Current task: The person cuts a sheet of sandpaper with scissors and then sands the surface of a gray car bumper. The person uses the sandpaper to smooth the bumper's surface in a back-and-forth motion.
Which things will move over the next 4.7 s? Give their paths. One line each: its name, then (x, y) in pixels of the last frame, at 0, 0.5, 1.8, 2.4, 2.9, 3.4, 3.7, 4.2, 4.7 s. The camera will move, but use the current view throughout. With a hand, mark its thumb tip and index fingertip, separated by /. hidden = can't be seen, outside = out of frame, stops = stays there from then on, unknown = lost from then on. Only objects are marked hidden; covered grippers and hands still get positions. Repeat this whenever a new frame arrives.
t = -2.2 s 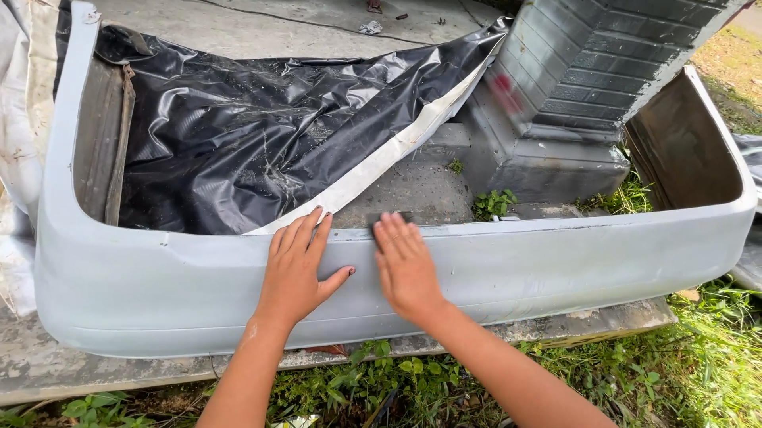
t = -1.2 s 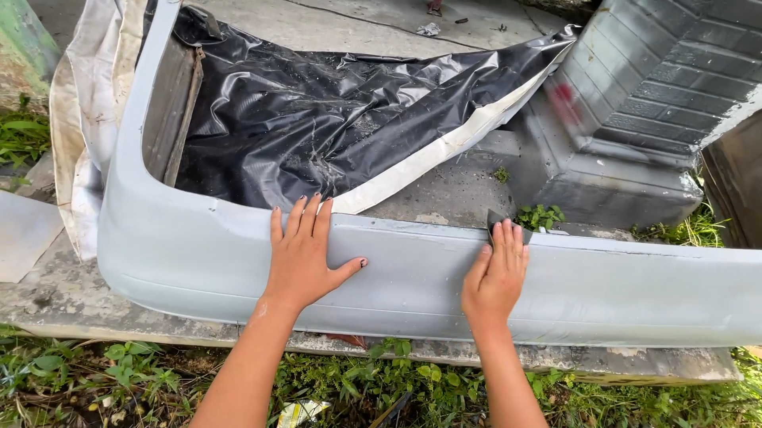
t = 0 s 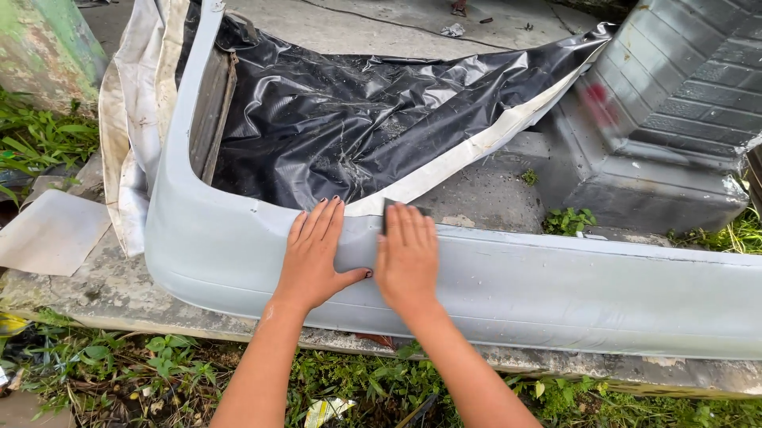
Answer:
dark folded sandpaper piece: (405, 212) (471, 216) (604, 263) (567, 323) (614, 319) (659, 315) (686, 313) (633, 269) (558, 257)
left hand: (368, 272)/(341, 206) (369, 272)/(339, 205) (392, 271)/(365, 206) (422, 253)/(406, 199) (558, 297)/(569, 253) (531, 319)/(555, 291) (507, 256)/(495, 220) (503, 255)/(496, 224) (492, 247)/(498, 224)
right hand: (388, 235)/(393, 210) (460, 229)/(462, 216) (566, 280)/(588, 256) (585, 337)/(561, 327) unknown

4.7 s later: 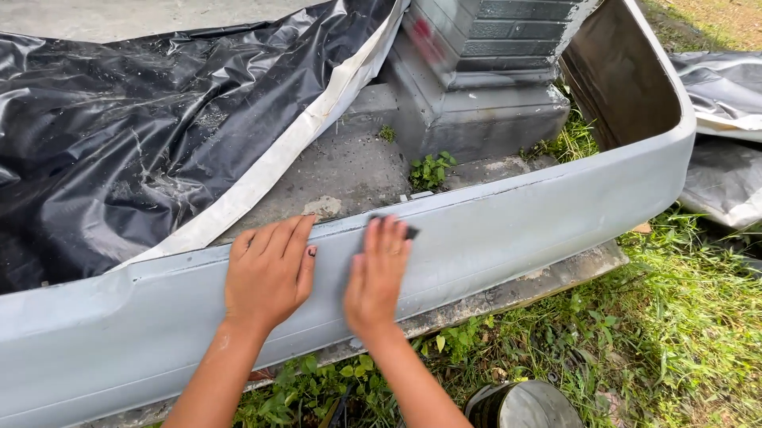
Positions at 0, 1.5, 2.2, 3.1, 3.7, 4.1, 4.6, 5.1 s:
dark folded sandpaper piece: (394, 228) (449, 214) (310, 262) (338, 243) (470, 213) (476, 215) (516, 239) (479, 217)
left hand: (311, 246)/(312, 217) (256, 253)/(258, 225) (264, 255)/(260, 229) (272, 255)/(262, 226) (273, 256)/(263, 227) (289, 268)/(280, 227) (446, 270)/(465, 221) (294, 273)/(271, 217)
right hand: (369, 251)/(382, 218) (409, 240)/(420, 209) (322, 288)/(301, 265) (347, 273)/(334, 245) (435, 238)/(449, 208) (438, 243)/(448, 212) (552, 250)/(547, 231) (472, 228)/(495, 196)

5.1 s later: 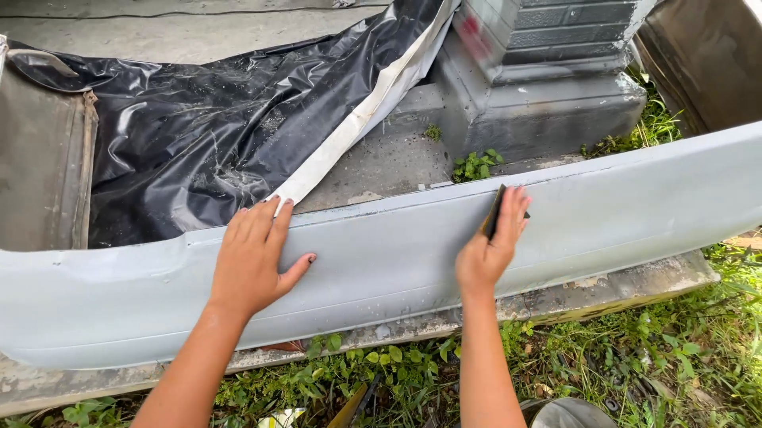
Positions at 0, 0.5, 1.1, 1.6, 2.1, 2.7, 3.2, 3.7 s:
dark folded sandpaper piece: (500, 212) (475, 210) (421, 210) (344, 246) (400, 222) (482, 214) (412, 213) (348, 233)
left hand: (314, 254)/(296, 202) (320, 251)/(297, 209) (298, 239)/(296, 209) (293, 230)/(299, 209) stops
right hand: (493, 223)/(516, 190) (442, 233)/(452, 202) (391, 240)/(403, 210) (338, 266)/(337, 235) (381, 250)/(386, 221) (449, 231)/(470, 204) (387, 241)/(401, 213) (346, 258)/(343, 226)

